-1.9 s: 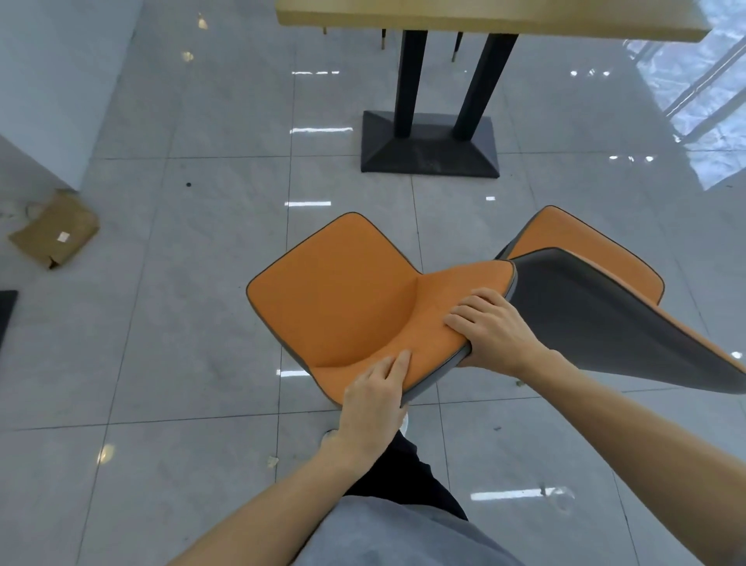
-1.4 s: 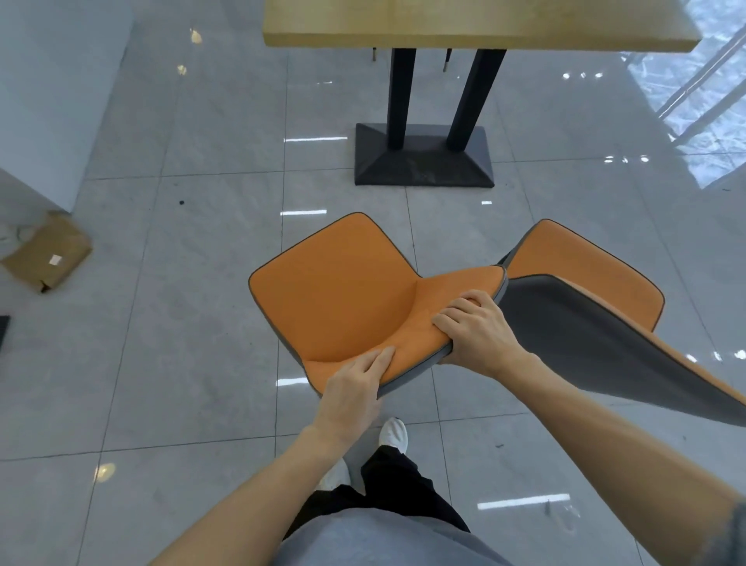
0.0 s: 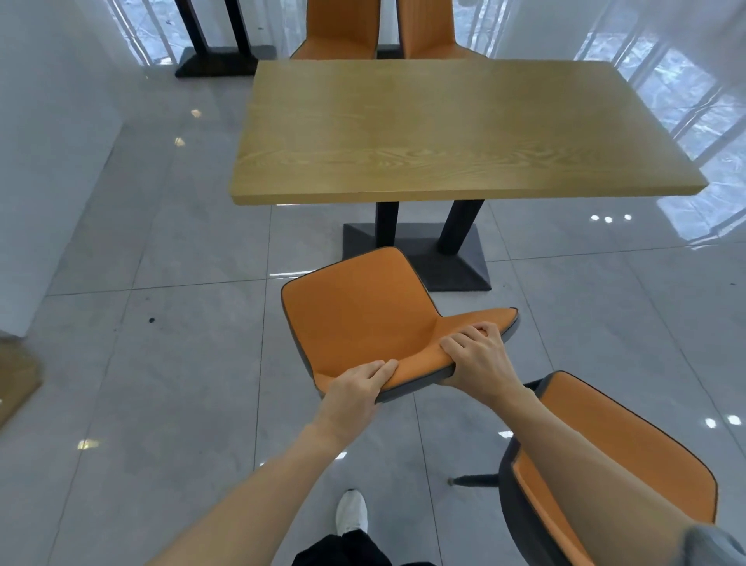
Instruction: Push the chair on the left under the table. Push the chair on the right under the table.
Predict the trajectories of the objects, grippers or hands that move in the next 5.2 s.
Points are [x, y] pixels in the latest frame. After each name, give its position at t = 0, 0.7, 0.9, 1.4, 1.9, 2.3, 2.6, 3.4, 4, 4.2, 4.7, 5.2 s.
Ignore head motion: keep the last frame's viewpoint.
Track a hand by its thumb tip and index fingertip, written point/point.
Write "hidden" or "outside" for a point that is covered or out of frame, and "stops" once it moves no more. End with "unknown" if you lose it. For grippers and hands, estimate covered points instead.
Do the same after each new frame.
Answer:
orange chair with grey back: [379, 327] [380, 302] [378, 306] [368, 311] stops
orange chair with grey back: [612, 467] [612, 467] [612, 467] [612, 467] [612, 467] [584, 497] [583, 497] [560, 419] [532, 351] [527, 338] [508, 309] [509, 308]
left hand: [374, 410]/[392, 369] [372, 363]/[385, 324] [383, 352]/[385, 317] [510, 368]/[502, 352] outside outside outside [614, 561]/[633, 547] [584, 413]/[594, 405] [578, 391]/[588, 377] [564, 348]/[575, 320] [570, 352]/[575, 323]
right hand: [441, 376]/[452, 360] [427, 340]/[439, 321] [428, 335]/[429, 310] [557, 392]/[554, 371] outside outside outside outside [678, 448]/[694, 437] [669, 417]/[683, 404] [641, 357]/[657, 344] [648, 363]/[656, 346]

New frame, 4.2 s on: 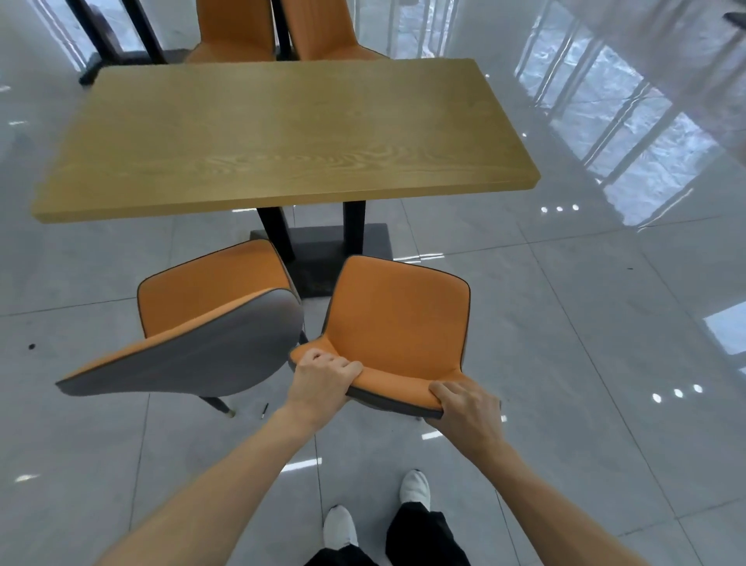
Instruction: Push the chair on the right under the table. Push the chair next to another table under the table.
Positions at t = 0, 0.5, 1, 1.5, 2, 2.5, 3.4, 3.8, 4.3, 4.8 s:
orange chair with grey back: [396, 338] [377, 313] [376, 312] [357, 303] stops
left hand: [341, 400]/[349, 385] [337, 356]/[347, 327] [342, 359]/[348, 329] [428, 319]/[418, 302] [564, 205]/[555, 200] [587, 123]/[576, 125] [527, 7]/[520, 13] outside outside outside
right hand: [431, 418]/[438, 405] [416, 359]/[425, 345] [420, 365]/[427, 347] [476, 314]/[479, 307] [589, 210]/[586, 206] [619, 128]/[612, 129] [548, 5]/[542, 8] outside outside outside

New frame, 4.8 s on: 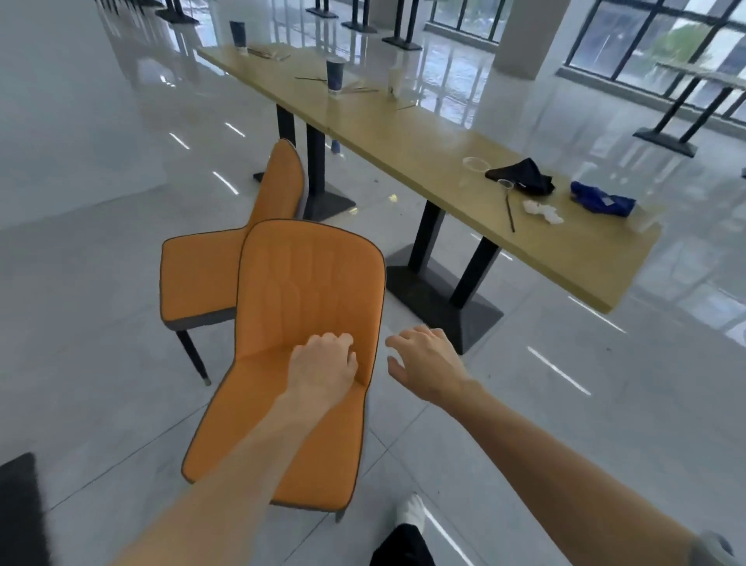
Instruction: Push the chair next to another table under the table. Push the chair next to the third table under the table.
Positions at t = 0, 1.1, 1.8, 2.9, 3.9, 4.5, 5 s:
orange chair with grey back: [294, 368] [294, 368] [299, 356] [231, 423] [89, 525] [89, 516] [104, 513]
left hand: [354, 343]/[352, 334] [289, 215]/[288, 224] [337, 222]/[330, 238] [312, 300]/[293, 299] [173, 395]/[140, 400] [138, 383]/[131, 392] [131, 254]/[135, 259]
right hand: [389, 350]/[392, 349] [307, 209]/[309, 214] [320, 216]/[298, 231] [238, 280]/[239, 277] [79, 351]/[89, 359] [117, 338]/[90, 346] [145, 221]/[139, 229]

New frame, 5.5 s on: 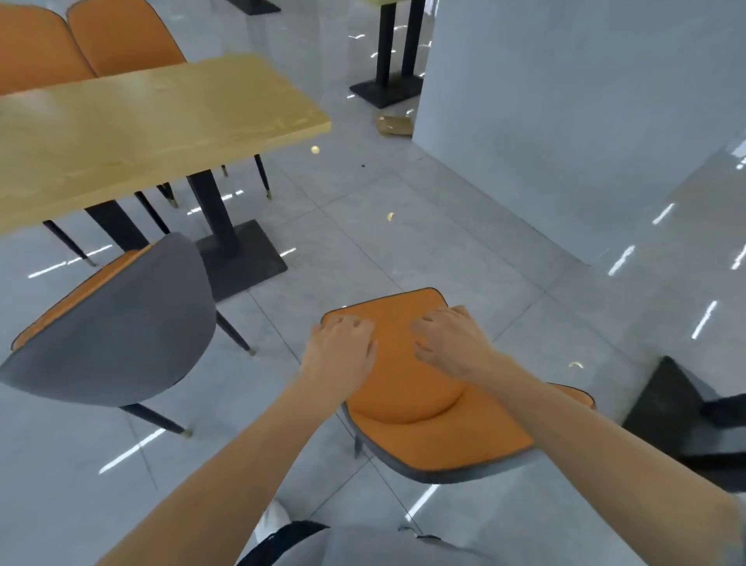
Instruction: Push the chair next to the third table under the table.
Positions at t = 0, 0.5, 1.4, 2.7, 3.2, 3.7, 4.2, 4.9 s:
orange chair with grey back: [425, 391] [425, 391] [388, 352] [288, 253] [293, 247] [291, 249] [289, 254] [273, 249]
left hand: [376, 329]/[371, 321] [531, 462]/[496, 414] [386, 445]/[400, 415] [251, 268]/[262, 253] [267, 256]/[275, 239] [270, 264]/[263, 237] [267, 269]/[266, 254] [263, 253]/[263, 239]
right hand: [412, 336]/[414, 329] [531, 439]/[516, 411] [461, 409]/[466, 395] [313, 257]/[315, 246] [322, 248]/[322, 235] [332, 253]/[326, 227] [345, 236]/[330, 226] [329, 213]/[318, 204]

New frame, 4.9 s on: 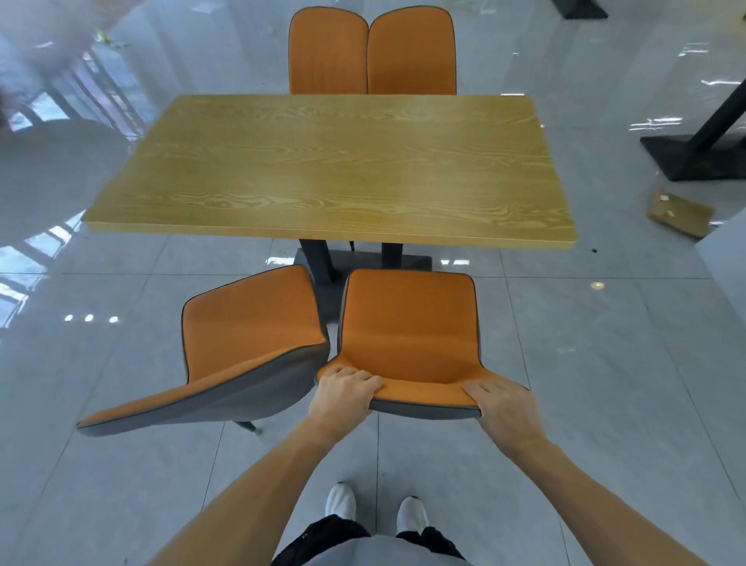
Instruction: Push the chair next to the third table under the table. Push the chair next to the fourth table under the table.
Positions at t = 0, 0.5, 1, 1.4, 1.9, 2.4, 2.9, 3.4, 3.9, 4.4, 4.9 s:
orange chair with grey back: [242, 356] [242, 356] [242, 356] [242, 356] [236, 348] [242, 348] [257, 336] [260, 332] [255, 331] outside outside
left hand: [362, 422]/[371, 405] [373, 422]/[377, 404] [387, 411]/[382, 385] [311, 394]/[310, 372] [185, 419]/[177, 370] [132, 449]/[138, 428] [131, 410]/[141, 386] [127, 395]/[137, 380] [128, 385]/[132, 372] outside outside
right hand: [481, 413]/[470, 398] [484, 432]/[473, 417] [430, 416]/[434, 393] [323, 397]/[324, 380] [241, 398]/[227, 349] [254, 410]/[245, 398] [235, 418]/[217, 401] [235, 421]/[221, 400] [141, 379]/[159, 361] [13, 319]/[25, 312] outside

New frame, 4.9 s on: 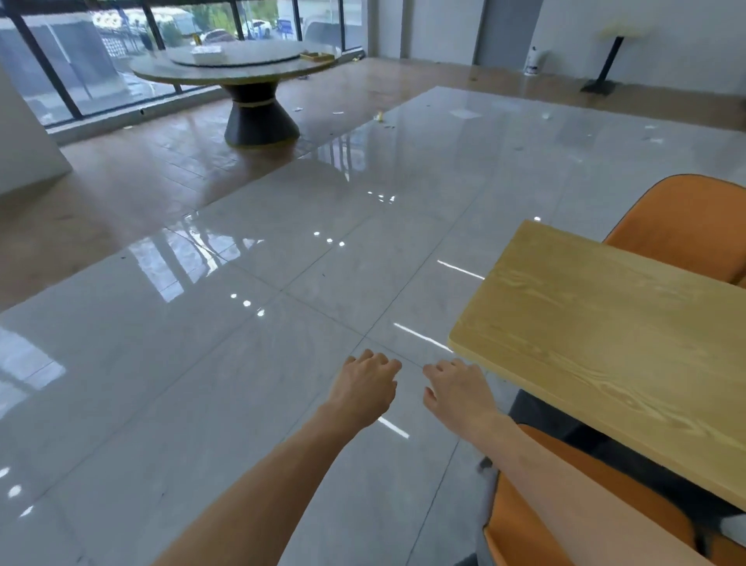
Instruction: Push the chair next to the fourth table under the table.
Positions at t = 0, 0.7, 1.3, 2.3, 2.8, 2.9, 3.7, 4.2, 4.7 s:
orange chair with grey back: [685, 228] [685, 228] [685, 228] [685, 228] [685, 228] [685, 228] [693, 232] [687, 234] [673, 237]
left hand: [393, 376]/[393, 364] [430, 221]/[436, 218] [505, 167]/[513, 167] [679, 139]/[690, 142] outside outside outside/[745, 217] [729, 207]/[726, 203] [711, 209]/[710, 206]
right hand: [425, 380]/[426, 367] [449, 232]/[454, 232] [515, 184]/[520, 187] [686, 148]/[687, 154] [733, 166]/[733, 173] [735, 167]/[734, 174] [692, 192]/[697, 196] [666, 193]/[677, 193] [653, 197]/[661, 196]

